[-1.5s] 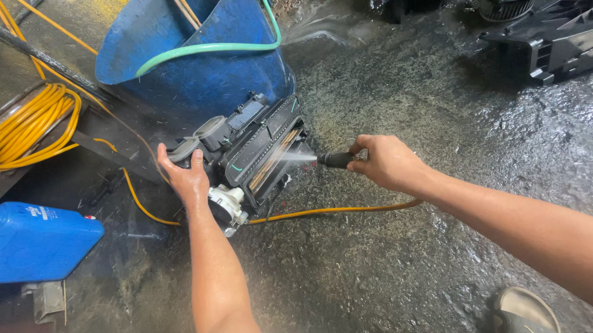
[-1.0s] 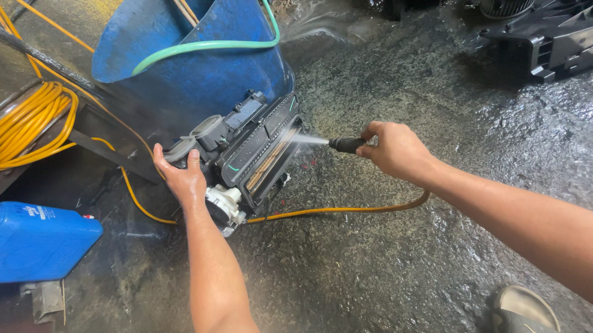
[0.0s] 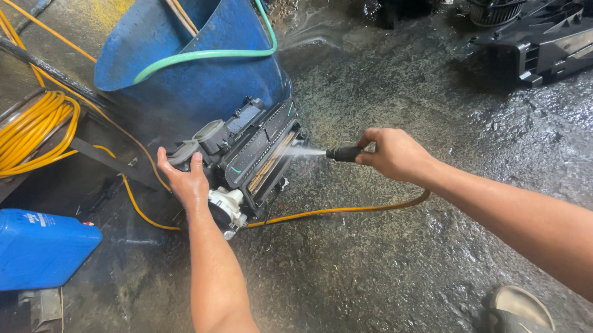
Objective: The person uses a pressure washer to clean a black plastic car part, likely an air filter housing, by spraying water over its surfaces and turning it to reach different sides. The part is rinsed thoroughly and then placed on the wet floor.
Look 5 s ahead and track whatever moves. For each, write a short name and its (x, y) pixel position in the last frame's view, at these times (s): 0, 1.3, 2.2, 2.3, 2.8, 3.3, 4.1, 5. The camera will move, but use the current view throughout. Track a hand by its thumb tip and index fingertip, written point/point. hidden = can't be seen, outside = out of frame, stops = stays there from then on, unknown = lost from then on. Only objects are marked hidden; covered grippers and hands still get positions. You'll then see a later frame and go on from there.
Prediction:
black pressure washer nozzle with orange hose: (346, 154) (331, 163) (352, 148) (350, 152) (332, 175) (324, 186) (344, 159) (343, 160)
left hand: (199, 155)/(160, 148) (192, 161)/(155, 157) stops
right hand: (360, 160)/(363, 150) (347, 168)/(348, 160) (363, 152)/(369, 144) (360, 157)/(365, 149) (343, 182)/(345, 172) (341, 194)/(339, 181) (353, 165)/(356, 156) (352, 165)/(356, 156)

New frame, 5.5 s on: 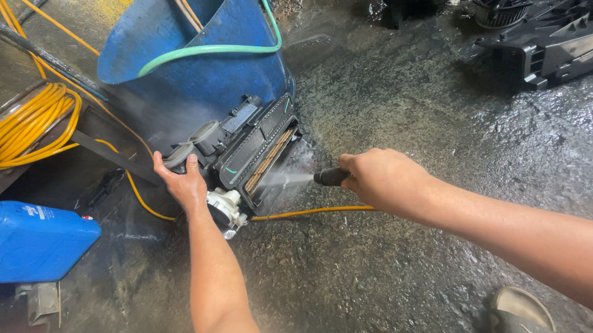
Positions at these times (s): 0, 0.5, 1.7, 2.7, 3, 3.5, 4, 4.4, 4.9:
black pressure washer nozzle with orange hose: (333, 177) (340, 168) (344, 152) (330, 151) (321, 171) (331, 158) (322, 194) (312, 195) (327, 195)
right hand: (345, 185)/(349, 175) (353, 173)/(354, 166) (358, 158)/(363, 148) (357, 165)/(373, 154) (339, 191)/(360, 173) (358, 172)/(368, 159) (346, 209)/(364, 197) (337, 215)/(347, 197) (345, 204)/(356, 194)

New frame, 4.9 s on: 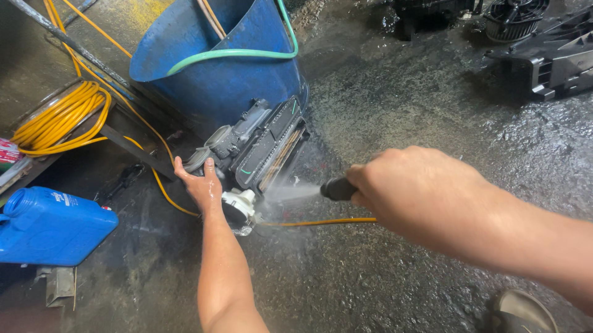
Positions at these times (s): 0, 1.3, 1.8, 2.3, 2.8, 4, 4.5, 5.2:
black pressure washer nozzle with orange hose: (340, 189) (357, 168) (373, 141) (367, 124) (291, 107) (139, 56) (203, 52) (148, 166)
left hand: (209, 159)/(176, 157) (210, 163)/(176, 160) (209, 162)/(176, 159) (209, 161)/(176, 158) (213, 154)/(175, 153) (231, 156)/(194, 144) (231, 147)/(203, 142) (239, 141)/(203, 135)
right hand: (357, 197)/(368, 190) (369, 174)/(369, 164) (388, 145)/(391, 139) (387, 132)/(397, 124) (312, 107)/(322, 94) (135, 37)/(175, 16) (190, 33)/outside (164, 131)/(194, 85)

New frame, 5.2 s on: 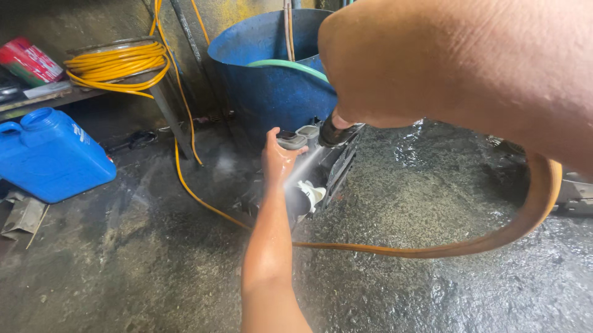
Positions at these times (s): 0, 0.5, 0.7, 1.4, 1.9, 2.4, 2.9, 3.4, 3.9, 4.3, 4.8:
black plastic car air housing: (310, 171) (327, 165) (335, 172) (312, 155) (254, 174) (255, 170) (257, 191) (261, 183) (268, 171) (274, 172) (274, 174)
black pressure washer nozzle with orange hose: (335, 131) (372, 108) (382, 94) (377, 187) (440, 191) (445, 186) (446, 189) (445, 187) (451, 191) (447, 184) (425, 188)
left hand: (307, 148)/(278, 131) (332, 140)/(315, 134) (339, 144)/(323, 139) (285, 134)/(274, 130) (200, 181)/(195, 186) (192, 173)/(176, 190) (198, 185)/(194, 187) (208, 175)/(198, 179) (230, 170)/(217, 172) (240, 170)/(226, 170) (236, 172)/(232, 171)
right hand: (369, 112)/(416, 92) (379, 84)/(430, 64) (395, 70)/(447, 50) (414, 199)/(432, 202) (462, 203)/(469, 192) (465, 201)/(470, 187) (472, 207)/(473, 187) (463, 200)/(467, 192) (467, 203)/(475, 196) (459, 196)/(471, 180) (446, 207)/(451, 184)

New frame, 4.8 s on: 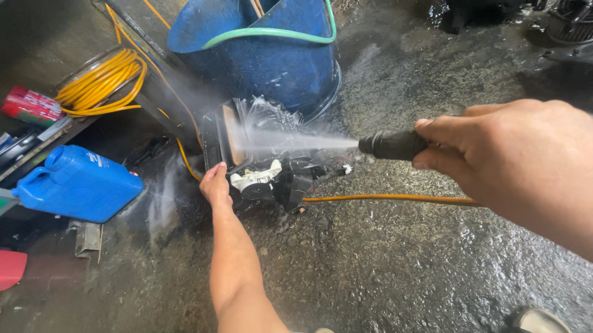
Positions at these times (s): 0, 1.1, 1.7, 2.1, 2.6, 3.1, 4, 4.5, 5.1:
black plastic car air housing: (261, 155) (259, 169) (252, 174) (237, 152) (247, 162) (253, 170) (263, 173) stops
black pressure washer nozzle with orange hose: (395, 145) (339, 175) (252, 179) (265, 176) (280, 173) (294, 170) (367, 157) (365, 134) (284, 107)
small white connector with black wire: (346, 169) hidden hidden hidden hidden hidden (178, 137) (193, 147) (180, 203)
left hand: (223, 164)/(221, 163) (233, 194)/(223, 191) (232, 203)/(219, 219) (235, 198)/(227, 204) (264, 170)/(263, 172) (275, 177)/(264, 180) (242, 124)/(240, 123) (225, 123)/(223, 128) (210, 190)/(210, 189)
right hand: (422, 165)/(428, 131) (358, 192)/(376, 177) (278, 174)/(289, 185) (205, 242)/(239, 219) (270, 214)/(270, 211) (299, 161)/(317, 166) (370, 163)/(388, 157) (368, 139)/(383, 130) (291, 112)/(310, 95)

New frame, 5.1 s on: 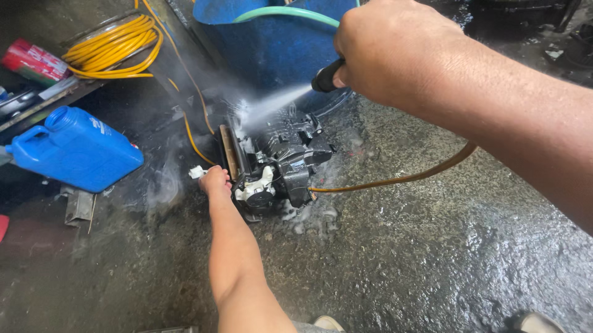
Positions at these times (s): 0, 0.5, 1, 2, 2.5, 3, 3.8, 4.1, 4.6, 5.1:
black plastic car air housing: (273, 159) (273, 159) (273, 159) (273, 159) (273, 159) (273, 159) (273, 159) (267, 156) (260, 147) (277, 133)
black pressure washer nozzle with orange hose: (329, 77) (256, 134) (217, 142) (163, 154) (152, 169) (166, 163) (178, 125) (230, 57) (386, 66) (467, 120)
small white connector with black wire: (196, 172) (197, 178) (188, 199) (220, 191) (222, 190) (216, 183) (238, 168) hidden hidden hidden
left hand: (220, 168)/(220, 166) (214, 159)/(208, 180) (183, 184)/(200, 186) (204, 191)/(221, 188) (209, 189)/(221, 191) (206, 180)/(218, 183) (229, 160)/(233, 159) (263, 142)/(263, 143) (303, 146)/(304, 143) (306, 149)/(300, 145)
right hand: (337, 82)/(356, 68) (282, 122)/(285, 123) (212, 74)/(210, 73) (156, 150)/(154, 130) (143, 161)/(141, 148) (151, 150)/(151, 142) (167, 102)/(164, 96) (224, 53)/(224, 26) (410, 66)/(420, 54) (493, 132)/(497, 113)

